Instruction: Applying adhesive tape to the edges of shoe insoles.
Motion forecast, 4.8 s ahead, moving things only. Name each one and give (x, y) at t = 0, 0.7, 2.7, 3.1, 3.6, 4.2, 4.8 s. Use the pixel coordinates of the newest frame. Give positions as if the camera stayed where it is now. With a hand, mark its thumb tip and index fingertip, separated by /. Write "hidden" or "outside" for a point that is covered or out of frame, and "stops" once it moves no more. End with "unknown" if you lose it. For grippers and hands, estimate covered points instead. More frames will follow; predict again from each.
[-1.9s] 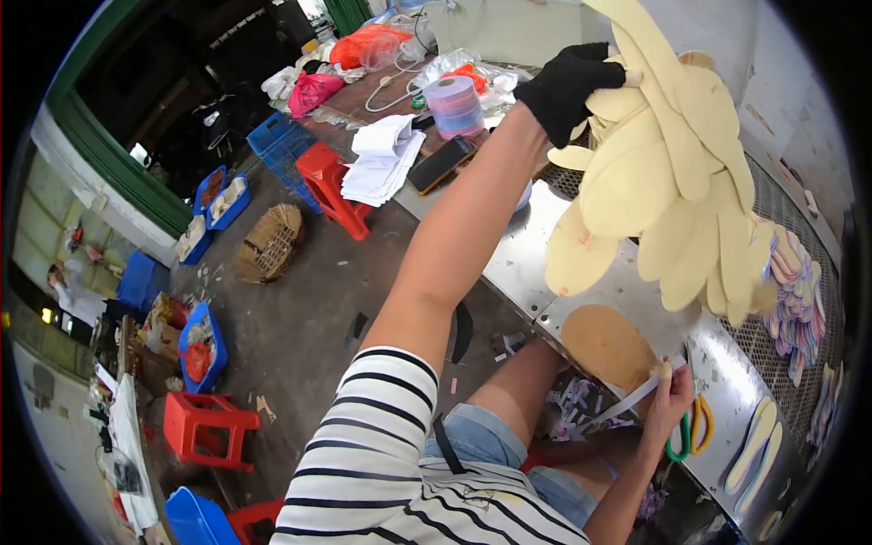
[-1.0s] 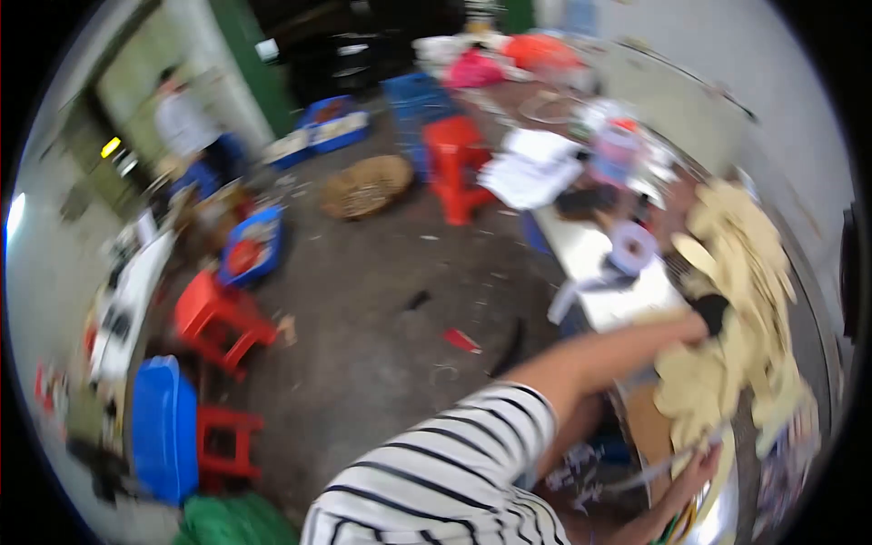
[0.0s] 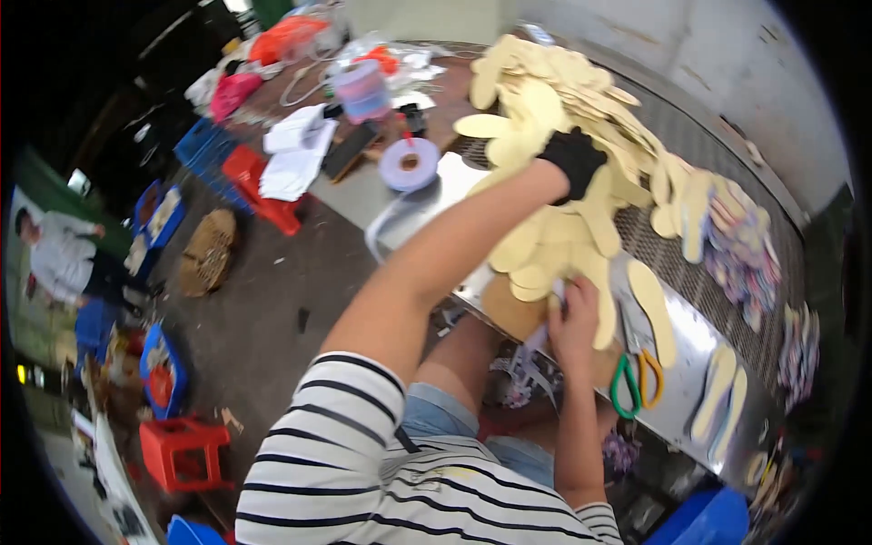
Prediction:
bunch of yellow insoles: (556, 225) (525, 228) (544, 263) stops
yellow insole: hidden hidden (517, 327) (509, 321) (518, 344) (520, 342) (532, 343)
lavender tape strip: (538, 334) (631, 376) (563, 398) (567, 367) (558, 370) (558, 362) (560, 362)
left hand: (580, 186)/(596, 162) (592, 236)/(605, 215) (512, 337)/(525, 305) (504, 335)/(514, 303) (522, 350)/(527, 325) (528, 358)/(534, 329) (541, 355)/(546, 323)
right hand: (557, 303)/(567, 291) (702, 319)/(726, 300) (564, 384)/(573, 380) (577, 373)/(584, 349) (568, 372)/(566, 359) (565, 360)/(565, 351) (555, 373)/(565, 359)

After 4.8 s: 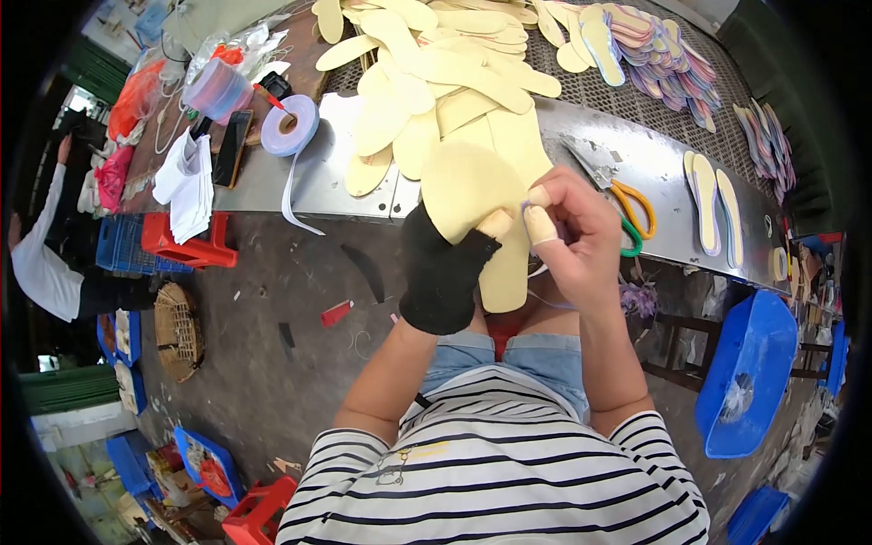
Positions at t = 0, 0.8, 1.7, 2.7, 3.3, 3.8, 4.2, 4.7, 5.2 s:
yellow insole: (485, 211) (460, 190) (404, 181) (424, 180) (442, 298) (459, 275) (481, 249) (460, 233) (421, 221)
lavender tape strip: (529, 218) (503, 205) (468, 207) (469, 199) (525, 254) (490, 212) (501, 211) (473, 198) (457, 220)
left hand: (503, 219)/(489, 183) (482, 176)/(477, 144) (433, 164)/(448, 152) (446, 157)/(439, 140) (480, 303)/(495, 284) (470, 247)/(483, 243) (480, 221)/(479, 193) (482, 186)/(478, 164) (436, 208)/(452, 187)
right hand: (530, 233)/(532, 211) (513, 231)/(517, 228) (515, 236)/(514, 232) (489, 249)/(498, 250) (592, 220)/(586, 205) (545, 260)/(547, 246) (511, 260)/(511, 252) (499, 255)/(499, 247) (496, 239)/(494, 225)

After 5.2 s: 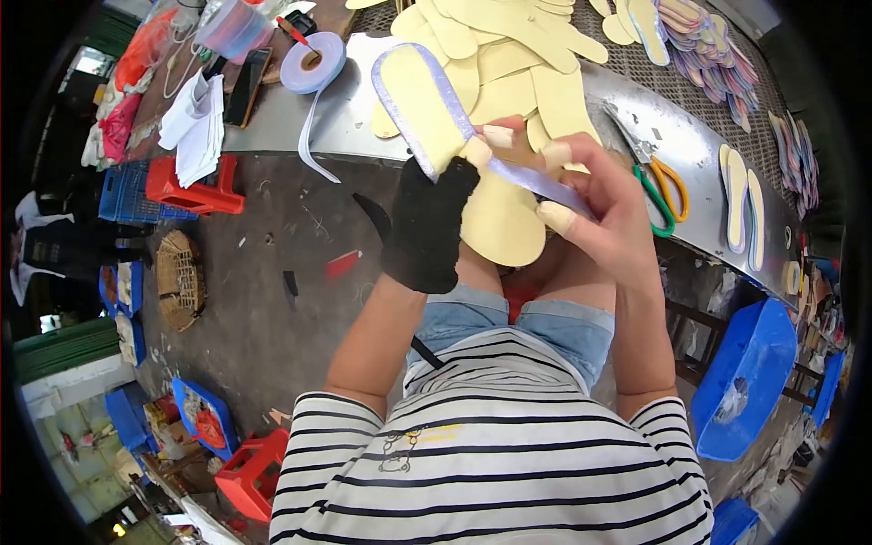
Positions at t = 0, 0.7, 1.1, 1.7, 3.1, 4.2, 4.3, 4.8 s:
yellow insole: (463, 163) (410, 194) (458, 180) (479, 180) (543, 182) (539, 161) (542, 169) (563, 185)
lavender tape strip: (504, 168) (437, 153) (466, 139) (485, 137) (555, 164) (564, 156) (567, 169) (592, 202)
scissors with green and orange handles: (646, 165) (646, 165) (644, 165) (566, 235) (663, 152) stops
left hand: (484, 150)/(501, 131) (371, 137)/(407, 138) (417, 124)/(463, 122) (443, 128)/(479, 123) (541, 125)/(546, 111) (548, 125)/(543, 115) (554, 134)/(549, 123) (592, 168)/(584, 160)
right hand: (546, 193)/(544, 178) (662, 169)/(667, 159) (659, 205)/(669, 182) (551, 274)/(581, 247) (720, 163)/(656, 113) (624, 228)/(628, 221) (621, 234)/(629, 231) (606, 222)/(615, 243)

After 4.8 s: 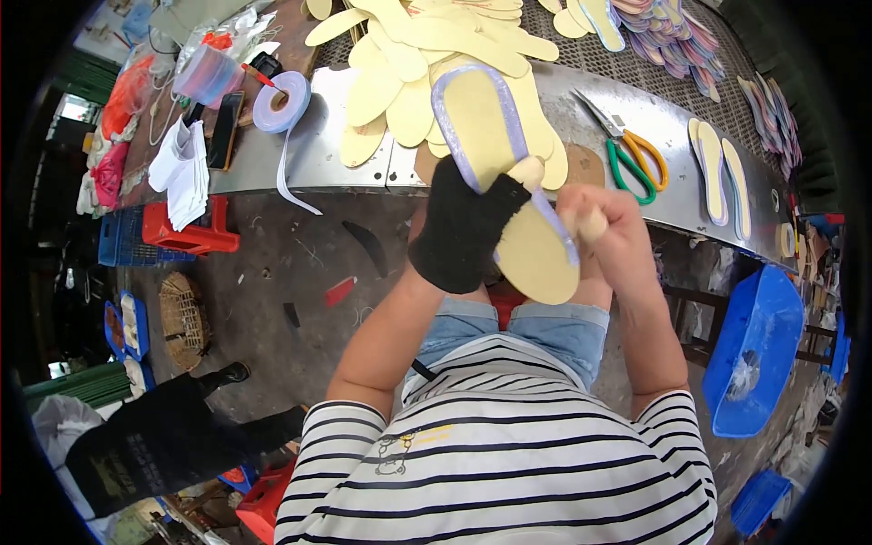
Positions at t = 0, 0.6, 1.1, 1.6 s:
yellow insole: (507, 188) (521, 193) (524, 228) (515, 244)
lavender tape strip: (538, 199) (540, 184) (552, 209) (549, 221)
left hand: (530, 166)/(526, 160) (505, 148)/(516, 162) (555, 228)/(539, 219) (546, 246)/(529, 237)
right hand: (554, 216)/(570, 236) (532, 205)/(546, 219) (563, 135)/(572, 165) (546, 165)/(567, 174)

